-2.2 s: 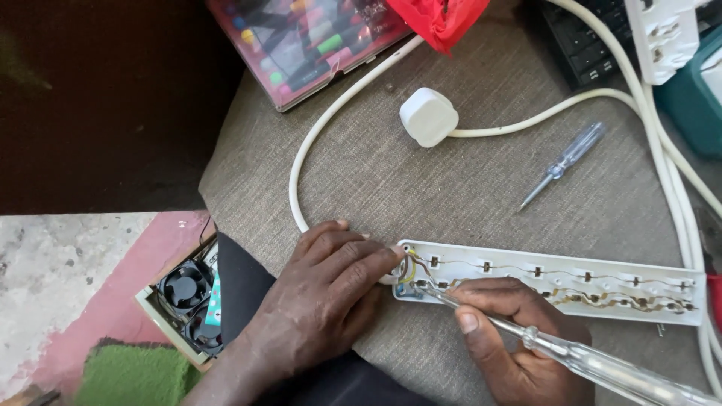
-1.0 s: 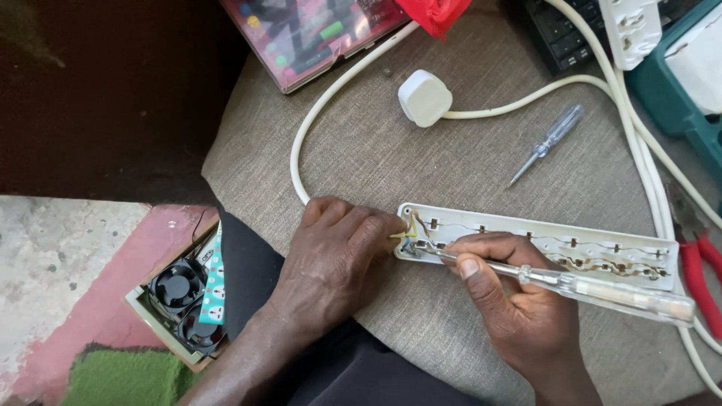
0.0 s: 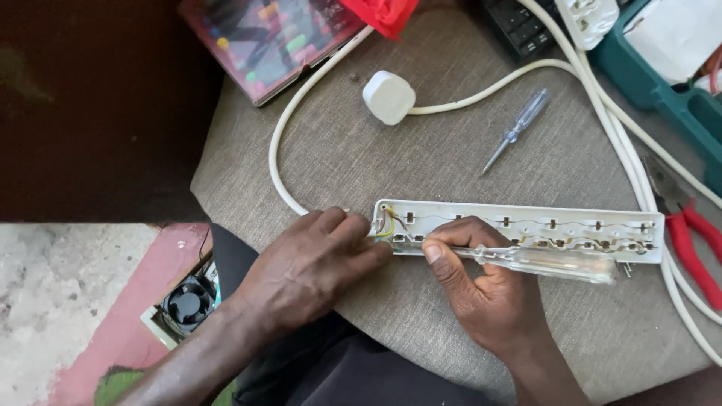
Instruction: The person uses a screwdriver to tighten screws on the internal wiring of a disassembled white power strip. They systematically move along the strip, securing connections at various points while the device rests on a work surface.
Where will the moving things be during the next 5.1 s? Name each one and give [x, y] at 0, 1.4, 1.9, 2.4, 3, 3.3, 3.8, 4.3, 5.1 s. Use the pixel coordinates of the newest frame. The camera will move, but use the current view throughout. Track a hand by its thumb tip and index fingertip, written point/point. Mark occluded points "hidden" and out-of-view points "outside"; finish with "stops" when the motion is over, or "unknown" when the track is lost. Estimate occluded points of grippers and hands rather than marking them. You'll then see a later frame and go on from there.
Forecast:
large clear-handled tester screwdriver: [504, 257] [497, 212] [488, 212] [488, 204] [488, 207] [490, 208] [488, 206] [486, 208] [494, 213]
left hand: [369, 257]/[379, 249] [363, 251]/[384, 253] [366, 254]/[383, 254] [374, 262]/[388, 259] [369, 268]/[382, 261] [374, 270]/[382, 267] [374, 268]/[382, 265] [384, 273]/[384, 263] [380, 269]/[380, 262]
right hand: [431, 246]/[430, 246] [430, 224]/[428, 244] [428, 227]/[424, 245] [430, 220]/[422, 240] [431, 223]/[423, 245] [432, 223]/[422, 241] [432, 221]/[423, 239] [431, 225]/[424, 237] [434, 228]/[428, 237]

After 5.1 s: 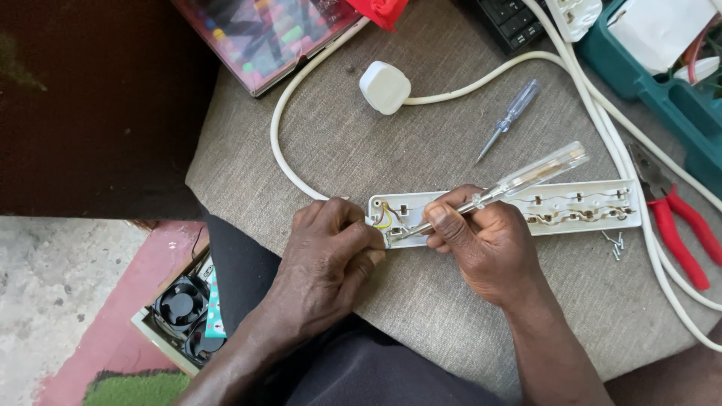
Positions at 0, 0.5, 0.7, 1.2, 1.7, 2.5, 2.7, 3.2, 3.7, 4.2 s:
large clear-handled tester screwdriver: [490, 196] [534, 276] [519, 281] [511, 240] [501, 212] [497, 228] [480, 277] [517, 261] [505, 234] [505, 267]
opened white power strip: [505, 213] [497, 210] [497, 208] [493, 206] [487, 206] [485, 206] [478, 202] [487, 208] [491, 211] [479, 212]
left hand: [380, 252]/[379, 245] [387, 246]/[379, 242] [386, 245]/[384, 244] [375, 243]/[382, 236] [373, 237]/[379, 235] [377, 240]/[379, 235] [379, 241]/[377, 236] [388, 241]/[380, 227] [380, 238]/[380, 241] [383, 235]/[378, 239]
right hand: [432, 211]/[426, 222] [440, 257]/[448, 241] [437, 255]/[436, 240] [436, 234]/[426, 223] [428, 225]/[419, 221] [417, 239]/[405, 225] [407, 252]/[403, 235] [432, 242]/[432, 223] [429, 228]/[425, 214] [424, 244]/[427, 226]

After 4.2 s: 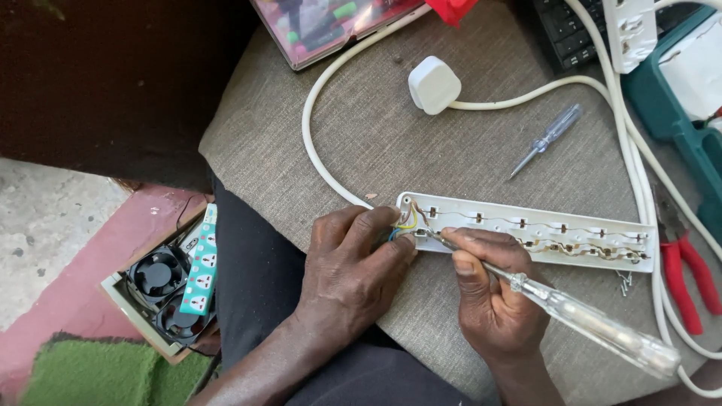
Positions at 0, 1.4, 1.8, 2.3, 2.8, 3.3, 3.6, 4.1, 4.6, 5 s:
large clear-handled tester screwdriver: [545, 298] [539, 245] [546, 290] [538, 300] [535, 285] [532, 297] [531, 287] [536, 283] [523, 290] [532, 304]
opened white power strip: [523, 236] [542, 244] [541, 242] [540, 247] [539, 243] [543, 244] stops
left hand: [414, 243]/[408, 247] [418, 250]/[414, 249] [419, 252]/[414, 248] [417, 251]/[410, 249] [421, 253]/[412, 246] [426, 254]/[416, 239] stops
right hand: [460, 260]/[462, 241] [458, 239]/[446, 230] [465, 262]/[459, 239] [463, 264]/[462, 243] [483, 260]/[464, 247] [476, 274]/[469, 262] [547, 287]/[480, 253] [530, 268]/[493, 259] [534, 295]/[493, 268] [514, 309]/[513, 285]

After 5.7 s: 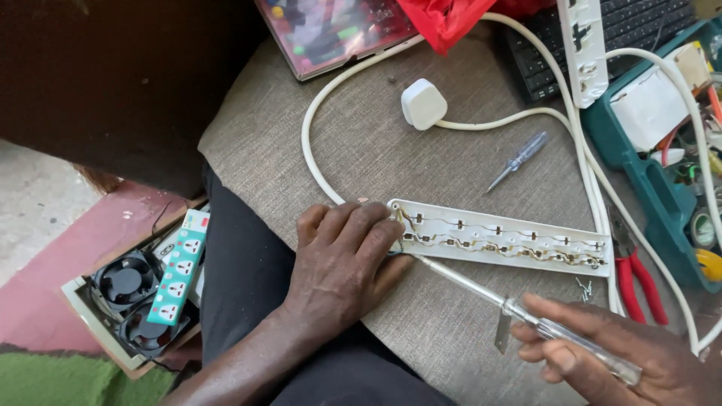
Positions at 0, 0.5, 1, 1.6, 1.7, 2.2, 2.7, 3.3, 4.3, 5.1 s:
large clear-handled tester screwdriver: [528, 318] [526, 290] [509, 318] [464, 337] [460, 337] [456, 341] [446, 341] [446, 341] [453, 344] [461, 342]
opened white power strip: [500, 241] [481, 236] [488, 227] [508, 230] [508, 231] [508, 228] [509, 213] stops
left hand: [414, 254]/[400, 226] [409, 259]/[400, 192] [414, 255]/[403, 197] [416, 255]/[407, 198] [415, 255]/[408, 193] [416, 260]/[406, 189] [418, 258]/[407, 192] [416, 256]/[406, 193] [415, 260]/[405, 194] [415, 256]/[406, 199]
right hand: [554, 356]/[527, 298] [549, 327]/[528, 271] [525, 345]/[511, 298] [473, 355]/[451, 319] [468, 355]/[449, 319] [461, 360]/[448, 314] [447, 367]/[440, 312] [448, 357]/[434, 309] [454, 360]/[441, 312] [462, 358]/[440, 315]

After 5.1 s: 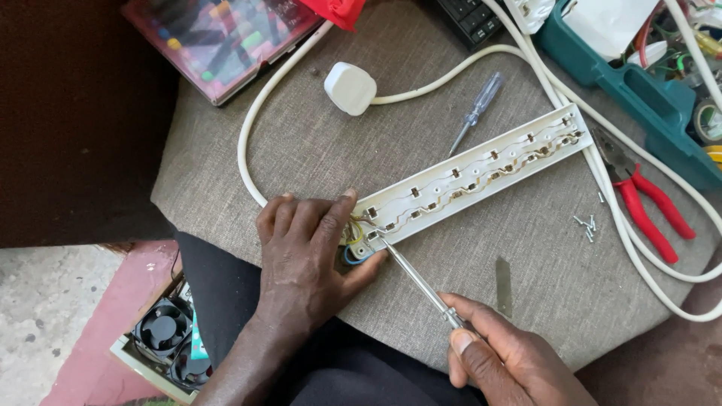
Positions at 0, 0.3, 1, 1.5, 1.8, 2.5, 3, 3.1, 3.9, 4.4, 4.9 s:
large clear-handled tester screwdriver: [456, 320] [450, 317] [455, 308] [513, 302] [497, 307] [474, 285] [463, 291] [466, 291] [468, 277] [474, 269] [471, 269]
opened white power strip: [466, 183] [467, 182] [466, 176] [453, 180] [450, 183] [438, 189] [437, 187] [439, 186] [433, 184] [435, 181] [440, 182]
left hand: [385, 247]/[354, 195] [385, 249]/[353, 197] [385, 252]/[355, 200] [383, 249]/[353, 206] [381, 251]/[351, 206] [378, 254]/[346, 209] [382, 252]/[344, 209] [382, 252]/[344, 208] stops
right hand: [458, 338]/[432, 297] [455, 331]/[428, 295] [457, 330]/[436, 287] [526, 326]/[497, 284] [502, 322]/[482, 284] [474, 301]/[442, 258] [469, 311]/[437, 264] [472, 310]/[438, 263] [477, 297]/[436, 251] [478, 287]/[440, 249] [485, 296]/[437, 252]

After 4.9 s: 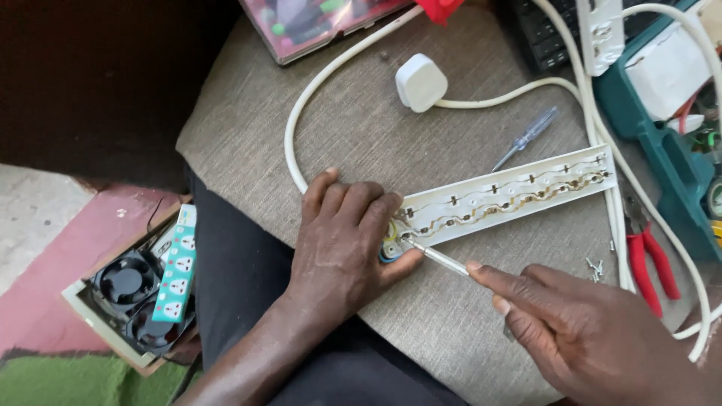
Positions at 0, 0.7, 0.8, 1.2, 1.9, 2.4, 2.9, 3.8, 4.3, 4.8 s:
large clear-handled tester screwdriver: [501, 290] [493, 301] [492, 302] [484, 301] [485, 308] [480, 310] [480, 306] [483, 298] [492, 270] [489, 255]
right hand: [510, 319]/[470, 267] [495, 325]/[469, 275] [495, 323]/[469, 276] [486, 317]/[461, 278] [492, 323]/[474, 279] [489, 327]/[467, 281] [491, 324]/[472, 276] [510, 325]/[469, 262] [504, 305]/[467, 253] [500, 279]/[465, 243]

